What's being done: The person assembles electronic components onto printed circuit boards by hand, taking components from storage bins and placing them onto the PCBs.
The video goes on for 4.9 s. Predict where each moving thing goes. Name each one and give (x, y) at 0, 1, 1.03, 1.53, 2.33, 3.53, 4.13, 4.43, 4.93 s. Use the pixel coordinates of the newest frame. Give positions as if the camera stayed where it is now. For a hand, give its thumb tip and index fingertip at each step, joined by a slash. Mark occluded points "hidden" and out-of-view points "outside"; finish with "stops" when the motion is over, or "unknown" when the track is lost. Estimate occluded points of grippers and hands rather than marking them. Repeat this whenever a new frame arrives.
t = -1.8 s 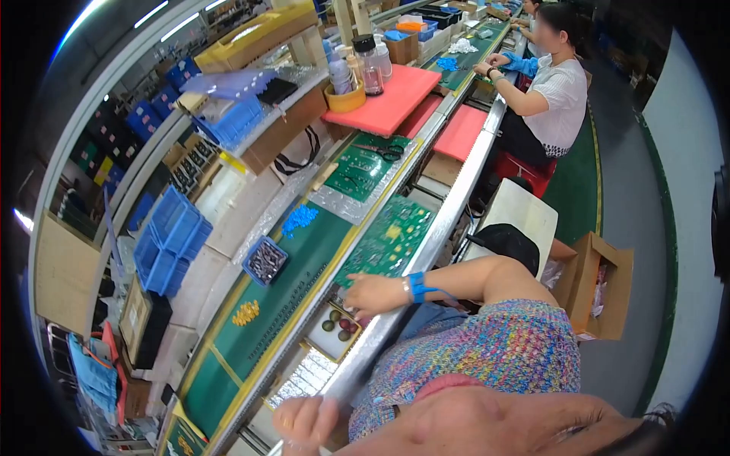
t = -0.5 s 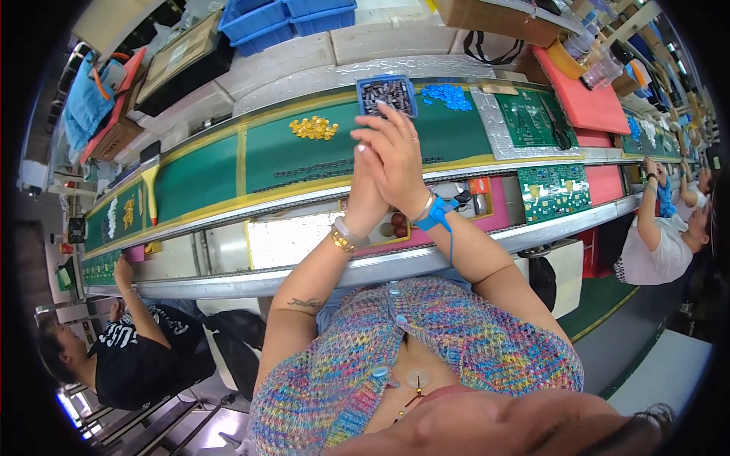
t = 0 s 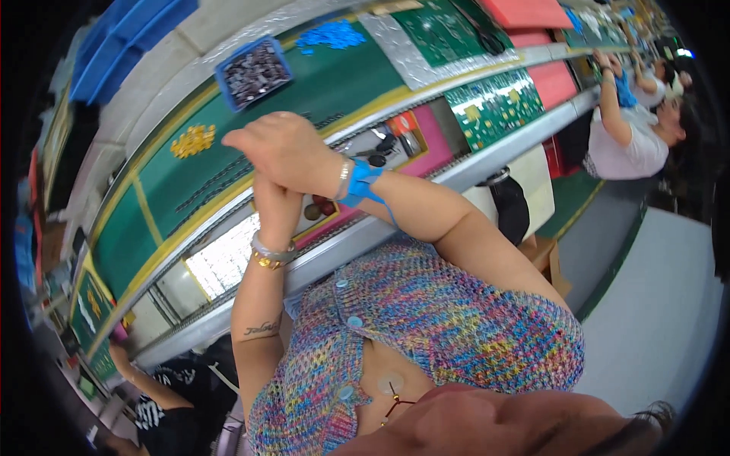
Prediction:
left hand: (301, 169)/(293, 152) (294, 173)/(275, 150) (294, 171)/(275, 149) (293, 163)/(285, 151) (289, 161)/(285, 153) (299, 169)/(285, 152) (315, 159)/(298, 134) (317, 158)/(303, 134) (330, 153)/(318, 140)
right hand: (250, 155)/(233, 144) (239, 163)/(231, 155) (239, 162)/(231, 154) (242, 160)/(233, 150) (242, 159)/(235, 150) (247, 165)/(235, 157) (251, 157)/(237, 79) (250, 166)/(236, 85) (257, 166)/(236, 113)

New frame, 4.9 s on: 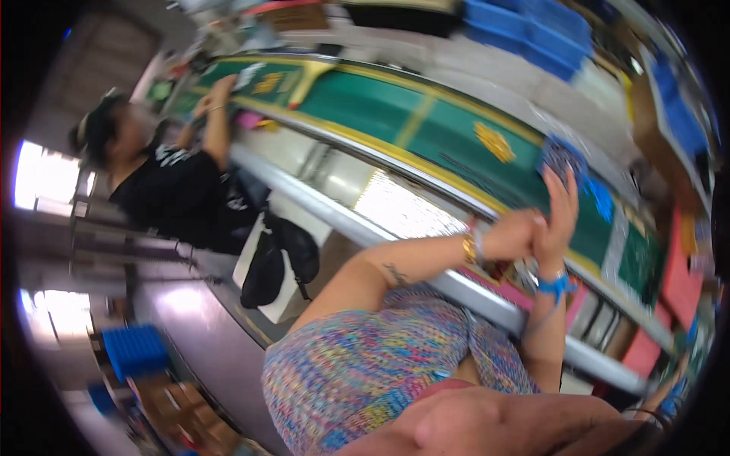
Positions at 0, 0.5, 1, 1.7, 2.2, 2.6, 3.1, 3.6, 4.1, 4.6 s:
left hand: (537, 249)/(542, 236) (545, 241)/(551, 228) (548, 243)/(551, 228) (546, 239)/(549, 228) (546, 238)/(551, 225) (544, 235)/(548, 224) (545, 235)/(549, 223) (543, 239)/(548, 227) (524, 240)/(536, 225) (523, 245)/(533, 236)
right hand: (537, 213)/(548, 173) (548, 202)/(547, 171) (553, 201)/(551, 172) (546, 201)/(539, 180) (548, 199)/(541, 181) (547, 195)/(538, 179) (548, 194)/(538, 178) (547, 198)/(538, 181) (519, 203)/(522, 190) (513, 217)/(518, 207)

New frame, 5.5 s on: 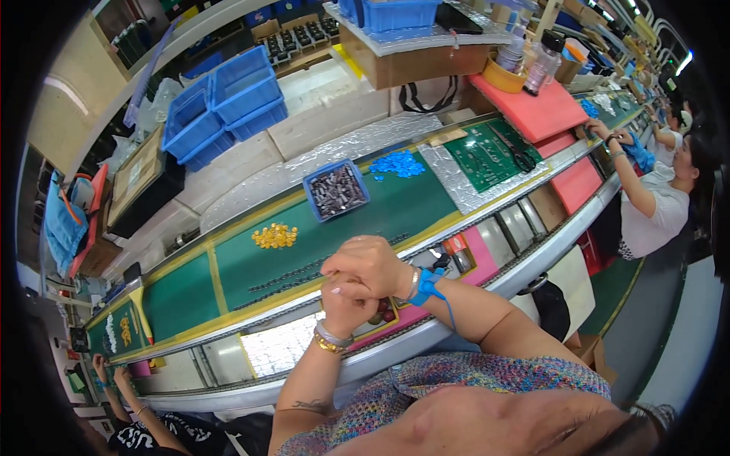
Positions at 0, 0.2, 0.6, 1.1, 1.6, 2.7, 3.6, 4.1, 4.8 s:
small yellow-edged fruit tray: (376, 315) (376, 315) (376, 315) hidden hidden (357, 301) (359, 314) stops
yellow-edged tray with keys and watch: (439, 264) (439, 264) (439, 264) (439, 264) (439, 264) (413, 281) (425, 281) stops
left hand: (374, 285)/(371, 281) (368, 287)/(367, 273) (370, 280)/(367, 269) (380, 284)/(380, 273) (390, 295)/(396, 285) (399, 316)/(402, 307) (341, 340)/(331, 344) (379, 316)/(371, 309) (376, 303)/(373, 297)
right hand: (332, 293)/(330, 272) (327, 290)/(324, 271) (326, 287)/(328, 272) (333, 299)/(325, 284) (348, 372)/(339, 350) (374, 180)/(376, 178) (401, 274)/(399, 270) (408, 270)/(404, 261) (408, 277)/(402, 266)

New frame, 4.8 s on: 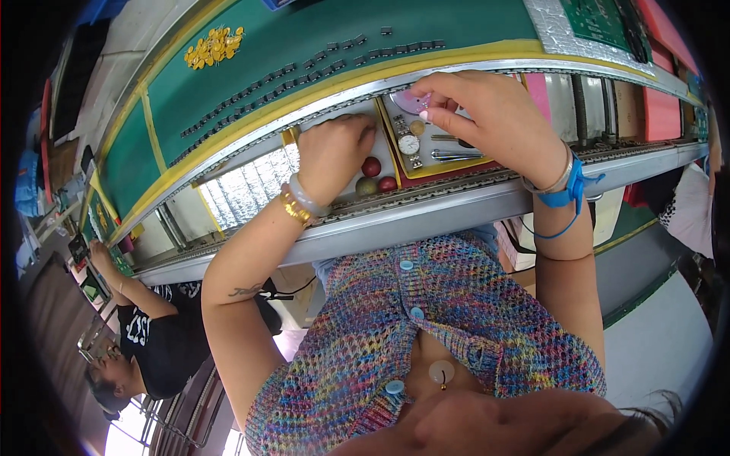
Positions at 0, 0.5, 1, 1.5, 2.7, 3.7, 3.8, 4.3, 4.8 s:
round pink compact mirror: (411, 100) (419, 94) (419, 94) hidden (391, 202) (441, 200) (435, 217) (449, 245) (351, 253)
left hand: (375, 135)/(372, 125) (368, 185)/(378, 183) (371, 139)/(372, 127) (371, 82)/(409, 60) (390, 331)/(468, 201) (142, 430)/(97, 393) outside outside outside
right hand: (430, 114)/(423, 94) (394, 198)/(374, 184) (604, 216)/(603, 205) (557, 279)/(553, 279) (439, 293)/(403, 249) (456, 347)/(474, 287) (455, 371)/(482, 323) (447, 407)/(471, 407) (394, 433)/outside

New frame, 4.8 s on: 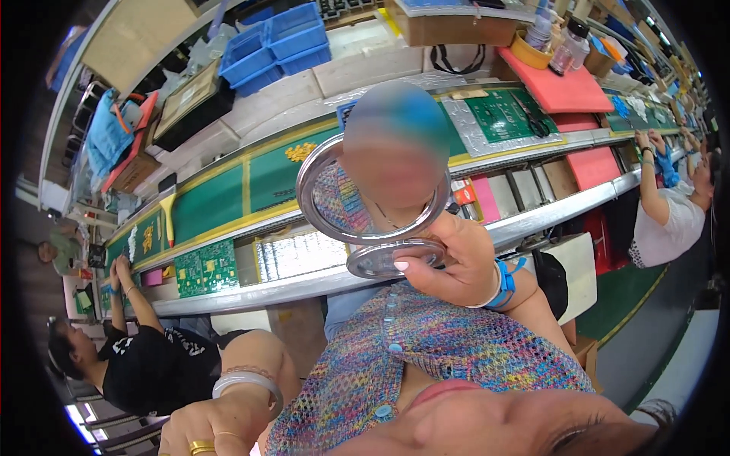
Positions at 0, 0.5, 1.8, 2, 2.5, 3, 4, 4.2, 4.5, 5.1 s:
round pink compact mirror: (381, 211) (371, 216) (389, 202) (382, 198) (392, 200) (414, 189) (368, 278) (388, 286) (399, 230) (381, 228)
left hand: outside outside outside outside outside outside (346, 286)/(338, 262) (367, 298)/(371, 276) (361, 248)/(367, 231) (371, 260)/(373, 255)
right hand: (401, 268)/(397, 219) (390, 272)/(372, 211) (392, 271)/(377, 220) (388, 268)/(376, 214) (391, 271)/(377, 219) (411, 264)/(407, 186) (387, 280)/(374, 260) (396, 262)/(380, 268) (404, 220)/(401, 218) (389, 225)/(386, 214)

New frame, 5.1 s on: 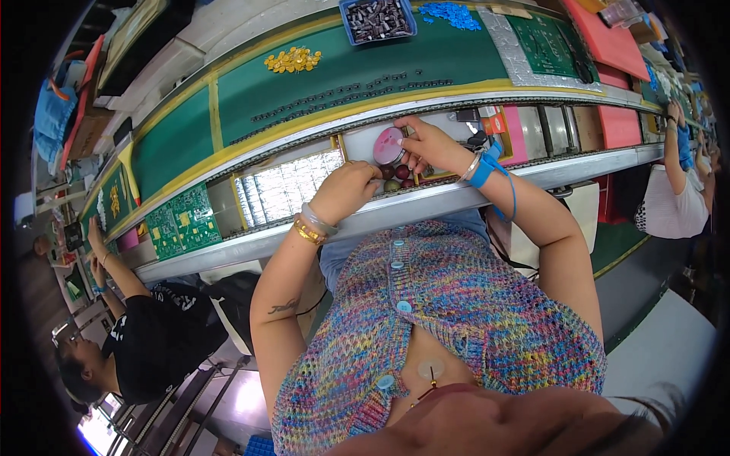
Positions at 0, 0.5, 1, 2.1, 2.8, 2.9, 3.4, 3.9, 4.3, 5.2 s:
green circuit board: (182, 223) (182, 223) (182, 223) (182, 223) (194, 223) (210, 207) (342, 167) (348, 166) stops
small black electronic component: hidden hidden hidden hidden hidden hidden hidden (453, 84) (395, 129) hidden
small black electronic component: hidden hidden hidden hidden hidden hidden hidden hidden (235, 144) (283, 174)
left hand: (377, 186)/(379, 179) (356, 172)/(351, 170) (348, 174)/(346, 191) (342, 173)/(333, 185) (188, 239)/(178, 233) (200, 233)/(187, 223) (314, 213)/(294, 189) (233, 150)/(230, 142) (230, 148)/(227, 142) (279, 183)/(278, 175)
right hand: (400, 143)/(394, 128) (406, 148)/(393, 132) (399, 165)/(379, 152) (499, 138)/(507, 138) (495, 117)/(497, 108) (480, 110)/(484, 100) (457, 87)/(456, 79) (459, 90)/(460, 83) (405, 135)/(403, 127) (442, 55)/(437, 46)

